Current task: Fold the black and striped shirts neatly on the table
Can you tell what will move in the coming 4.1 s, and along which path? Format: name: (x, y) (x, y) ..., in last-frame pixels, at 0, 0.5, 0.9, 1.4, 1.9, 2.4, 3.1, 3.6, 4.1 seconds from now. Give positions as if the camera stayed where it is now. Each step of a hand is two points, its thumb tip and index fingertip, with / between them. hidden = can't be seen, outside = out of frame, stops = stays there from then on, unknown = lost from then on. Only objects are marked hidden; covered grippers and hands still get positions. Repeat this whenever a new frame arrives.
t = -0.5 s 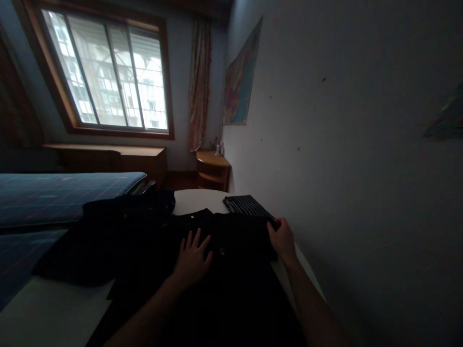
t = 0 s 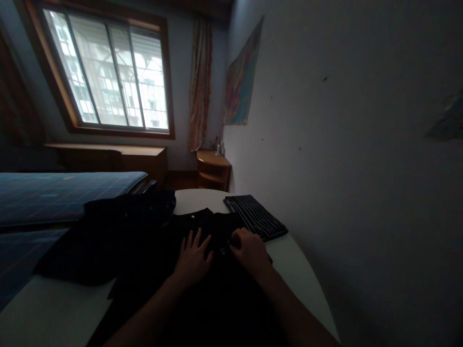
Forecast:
right hand: (233, 243)/(233, 240) (255, 239)/(256, 242) (260, 261)/(264, 260) (244, 227)/(245, 228) (235, 214)/(236, 212) (226, 221)/(229, 213) (222, 248)/(222, 244) (219, 248)/(226, 231) (229, 268)/(234, 247)

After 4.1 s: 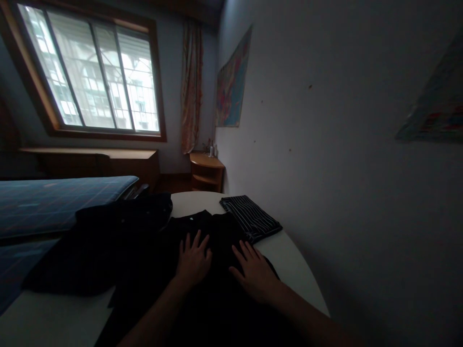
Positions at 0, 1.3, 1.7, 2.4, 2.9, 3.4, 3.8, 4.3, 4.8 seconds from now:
black shirt: (205, 285) (207, 295) (208, 297) (204, 294) (201, 295) (193, 298) (191, 298) (192, 290) (191, 278)
left hand: (208, 251)/(208, 237) (222, 260)/(228, 242) (201, 246)/(205, 239) (240, 231)/(231, 224) (232, 231)/(228, 221) (210, 234)/(209, 220) (204, 234)/(206, 226) (206, 239)/(206, 228) (205, 240)/(208, 226)
right hand: (228, 267)/(232, 247) (259, 252)/(260, 254) (260, 253)/(261, 254) (254, 269)/(246, 257) (269, 303)/(260, 291) (240, 345)/(224, 311) outside/(202, 337) (221, 258)/(217, 256) (221, 212)/(218, 213)

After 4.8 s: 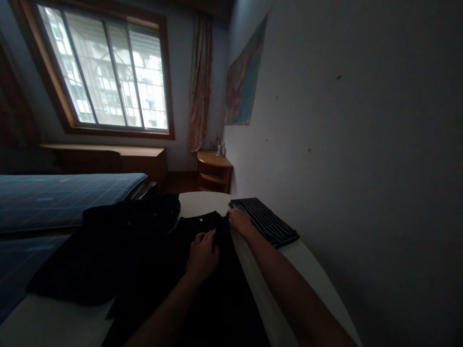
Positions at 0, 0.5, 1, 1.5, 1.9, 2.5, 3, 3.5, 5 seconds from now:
left hand: (214, 246)/(217, 230) (218, 245)/(218, 230) (209, 243)/(216, 233) (201, 230)/(203, 222) (205, 227)/(203, 217) (166, 252)/(171, 234) (157, 234)/(167, 223) (164, 231)/(170, 222) (153, 239)/(172, 226)
right hand: (231, 216)/(227, 216) (228, 210)/(225, 211) (224, 216)/(221, 214) (204, 248)/(210, 231) (208, 232)/(215, 222) (208, 228)/(215, 218) (212, 233)/(219, 221) (211, 229)/(218, 218) (206, 222)/(212, 216)

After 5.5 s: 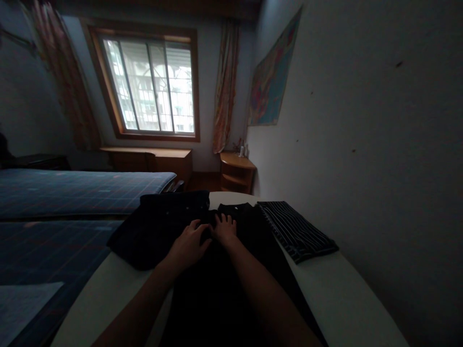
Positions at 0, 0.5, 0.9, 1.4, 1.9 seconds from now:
black shirt: (233, 277) (233, 278) (233, 284) (232, 292) (230, 288)
left hand: (206, 239)/(208, 226) (196, 235)/(207, 220) (188, 254)/(193, 239) (189, 268)/(194, 249) (194, 264)/(203, 257)
right hand: (209, 224)/(216, 215) (205, 213)/(209, 225) (201, 235)/(205, 231) (227, 233)/(226, 225) (212, 222)/(218, 217)

